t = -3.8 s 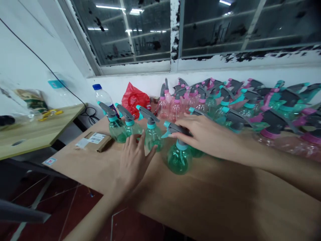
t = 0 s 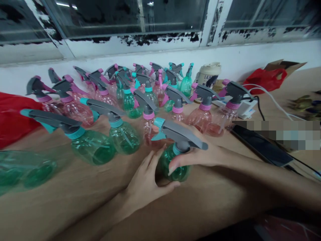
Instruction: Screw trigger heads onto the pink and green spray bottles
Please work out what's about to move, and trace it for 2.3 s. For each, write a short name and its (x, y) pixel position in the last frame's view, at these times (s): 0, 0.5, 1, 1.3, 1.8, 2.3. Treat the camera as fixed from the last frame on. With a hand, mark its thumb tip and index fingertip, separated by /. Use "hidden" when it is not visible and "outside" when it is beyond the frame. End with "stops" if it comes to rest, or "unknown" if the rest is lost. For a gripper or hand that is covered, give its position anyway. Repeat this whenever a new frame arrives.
green spray bottle with grey and teal trigger head: (177, 153) (196, 159) (196, 159) (196, 159) (196, 159) (200, 161)
left hand: (173, 181)/(163, 148) (180, 181)/(174, 149) (187, 178)/(182, 149) (187, 178)/(183, 148) (190, 183)/(184, 148) (171, 187)/(166, 153)
right hand: (168, 172)/(155, 135) (240, 158)/(244, 139) (251, 154)/(255, 139) (270, 149)/(270, 136) (238, 168)/(233, 142) (191, 162)/(179, 134)

